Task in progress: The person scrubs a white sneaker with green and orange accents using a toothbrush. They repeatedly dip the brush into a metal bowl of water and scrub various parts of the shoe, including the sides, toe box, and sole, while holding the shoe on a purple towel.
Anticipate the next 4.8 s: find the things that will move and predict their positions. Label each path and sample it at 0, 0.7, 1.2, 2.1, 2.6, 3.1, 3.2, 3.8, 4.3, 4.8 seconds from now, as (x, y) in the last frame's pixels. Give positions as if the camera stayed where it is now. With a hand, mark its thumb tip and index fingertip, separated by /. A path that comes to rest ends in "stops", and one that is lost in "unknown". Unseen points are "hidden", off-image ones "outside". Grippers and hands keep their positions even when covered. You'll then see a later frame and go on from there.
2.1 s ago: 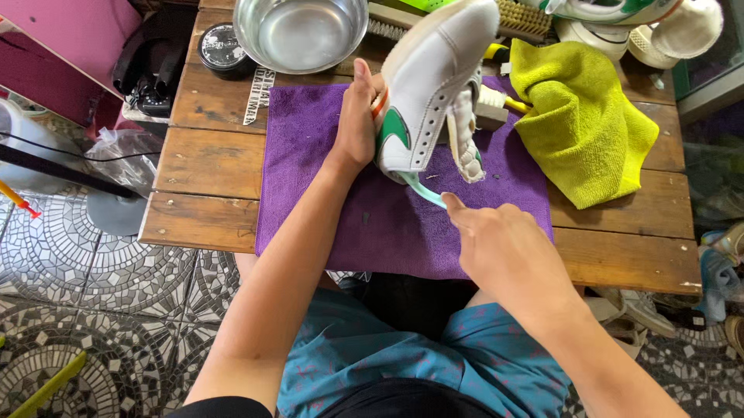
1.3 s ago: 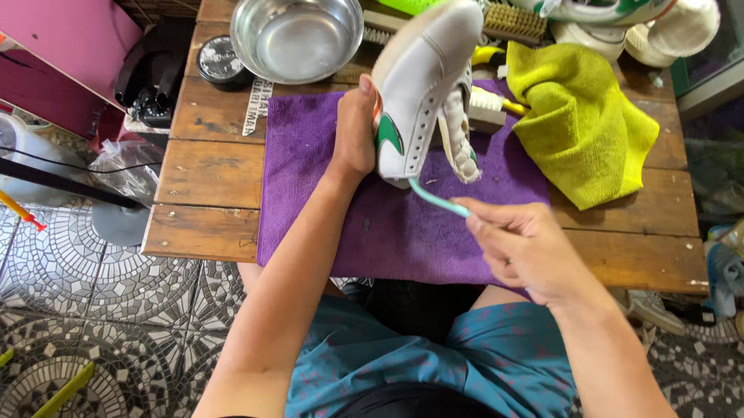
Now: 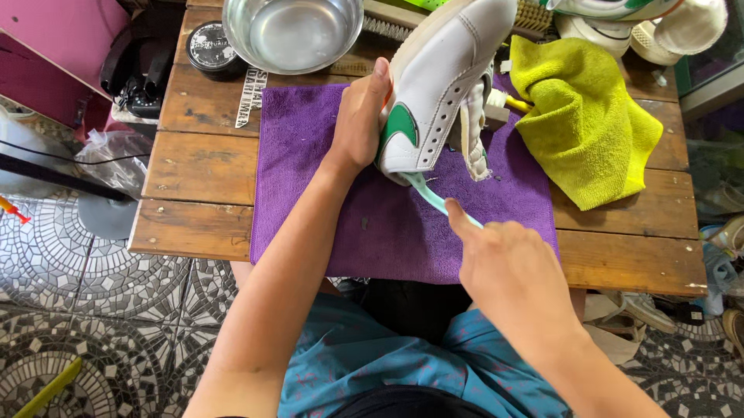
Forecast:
mint green long-handled brush: (445, 208) (452, 217) (451, 214) (461, 225) (437, 209) (460, 222) (454, 201) (456, 224) (439, 206) (454, 214)
right hand: (485, 252)/(454, 207) (491, 246)/(458, 213) (489, 248)/(450, 210) (472, 238)/(455, 218) (468, 234)/(442, 206) (491, 264)/(465, 212) (488, 247)/(461, 200) (491, 258)/(460, 215) (490, 247)/(447, 206) (502, 252)/(458, 207)

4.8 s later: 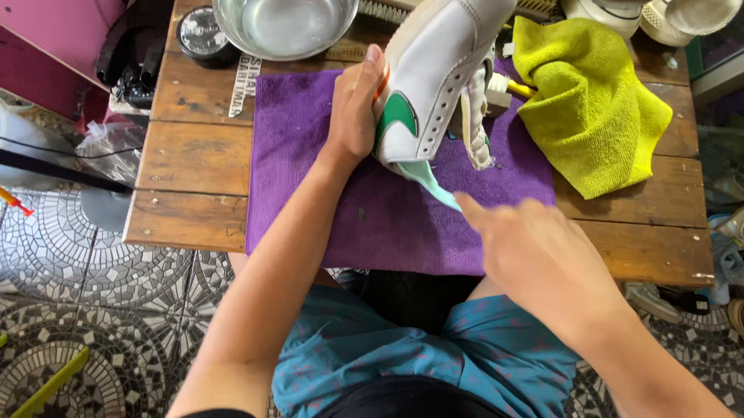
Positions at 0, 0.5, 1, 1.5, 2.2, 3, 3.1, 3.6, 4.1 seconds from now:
white sneaker with green swoosh, unlaced: (437, 75) (426, 73) (410, 73) (413, 67) (438, 77) (429, 74) (427, 73) (426, 79) (397, 63)
mint green long-handled brush: (453, 203) (443, 200) (486, 221) (479, 204) (453, 175) (464, 208) (452, 209) (444, 209) (421, 189)
left hand: (373, 48)/(367, 101) (368, 50)/(362, 103) (357, 57)/(367, 50) (358, 28)/(387, 53) (373, 35)/(421, 78) (361, 33)/(372, 98) (361, 34)/(368, 99) (362, 33)/(367, 97) (337, 25)/(372, 12)
right hand: (502, 243)/(457, 196) (499, 247)/(447, 197) (514, 259)/(493, 211) (501, 240)/(498, 202) (489, 202)/(471, 195) (481, 234)/(468, 206) (467, 233)/(457, 205) (469, 237)/(458, 225) (438, 224)/(429, 187)

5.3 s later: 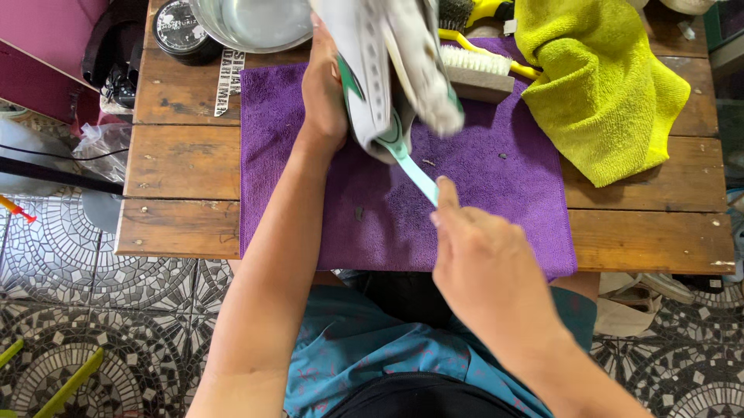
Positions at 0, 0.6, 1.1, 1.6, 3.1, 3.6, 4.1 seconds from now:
white sneaker with green swoosh, unlaced: (381, 58) (381, 64) (363, 48) (398, 48) (397, 50) (370, 73) (375, 82)
mint green long-handled brush: (429, 189) (465, 188) (493, 119) (413, 88) hidden hidden (376, 98)
left hand: (318, 27)/(325, 10) (329, 26)/outside (318, 24)/(362, 25) (351, 9)/outside (335, 17)/(414, 3) (330, 10)/(407, 11) (339, 40)/(358, 2)
right hand: (440, 225)/(437, 182) (486, 214)/(494, 188) (544, 130)/(577, 159) (482, 5)/(493, 74) unknown

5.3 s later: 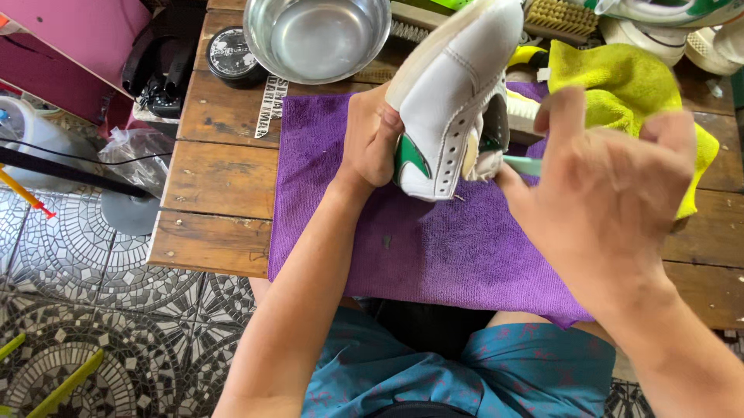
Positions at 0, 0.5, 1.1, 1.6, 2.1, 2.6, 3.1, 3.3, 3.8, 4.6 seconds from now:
white sneaker with green swoosh, unlaced: (451, 99) (445, 101) (433, 108) (462, 104) (492, 102) (492, 134) (481, 128) (482, 123) (469, 122) (440, 95)
mint green long-handled brush: (522, 165) (484, 217) (465, 232) (484, 236) (518, 201) (518, 216) (533, 194) (479, 228) (475, 224) (504, 187)
left hand: (394, 107)/(385, 125) (394, 103)/(381, 125) (425, 105)/(438, 106) (411, 94)/(397, 120) (462, 70)/(415, 109) (500, 98)/(405, 122) (462, 86)/(456, 119) (466, 85)/(444, 124) (456, 89)/(460, 109) (400, 74)/(425, 91)
right hand: (486, 151)/(558, 134) (494, 238)/(510, 224) (472, 254)/(483, 235) (497, 266)/(508, 238) (542, 216)/(539, 205) (540, 231)/(539, 215) (555, 213)/(554, 202) (498, 252)/(494, 243) (499, 242)/(492, 233) (528, 204)/(526, 183)

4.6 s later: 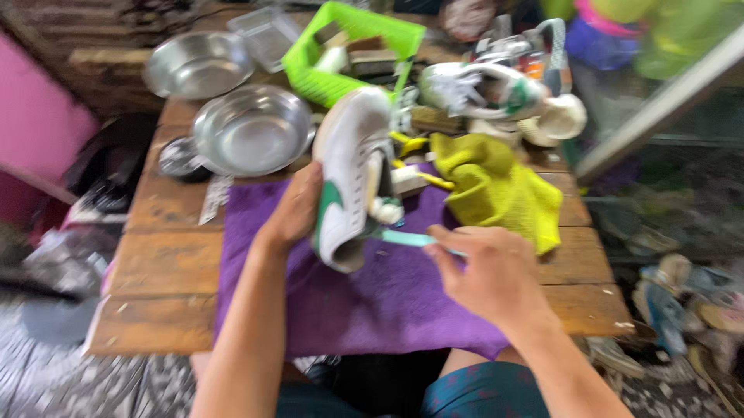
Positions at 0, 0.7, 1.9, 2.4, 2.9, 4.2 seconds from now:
white sneaker with green swoosh, unlaced: (355, 176) (348, 165) (348, 160) (354, 161) (350, 170) (350, 177)
mint green long-handled brush: (409, 239) (411, 264) (443, 258) (443, 258) (443, 258) (400, 271)
left hand: (320, 164)/(345, 174) (311, 155)/(345, 175) (318, 124)/(354, 159) (323, 119)/(354, 163) (318, 144)/(353, 158) (307, 176)/(341, 178)
right hand: (428, 250)/(426, 235) (437, 279)/(429, 258) unknown

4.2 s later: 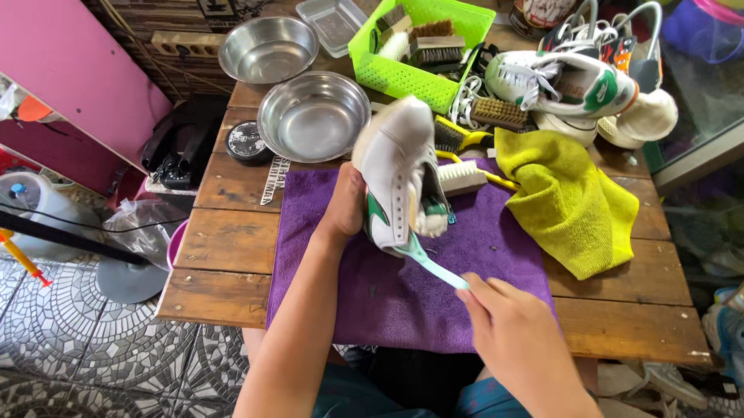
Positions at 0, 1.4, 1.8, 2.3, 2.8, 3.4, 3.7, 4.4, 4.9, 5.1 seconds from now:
white sneaker with green swoosh, unlaced: (400, 174) (413, 183) (419, 185) (422, 211) (408, 224) (408, 219) stops
mint green long-handled brush: (445, 275) (450, 286) (451, 282) (439, 297) (432, 301) (456, 273) (455, 269) (438, 288) (455, 268) (415, 305)
left hand: (358, 171)/(390, 174) (371, 174)/(399, 180) (381, 168)/(404, 179) (408, 177)/(392, 215) (405, 185)/(386, 233) (409, 179)/(394, 225) (409, 180)/(394, 225) (408, 181)/(391, 227) (408, 179)/(391, 224) (412, 178)/(384, 218)
right hand: (462, 296)/(461, 279) (464, 297)/(458, 284) (466, 296)/(460, 282) (456, 317)/(451, 298) (447, 317)/(449, 310) (473, 295)/(466, 294) (468, 295)/(462, 286) (456, 303)/(448, 296) (461, 286)/(458, 278) (432, 323)/(428, 313)

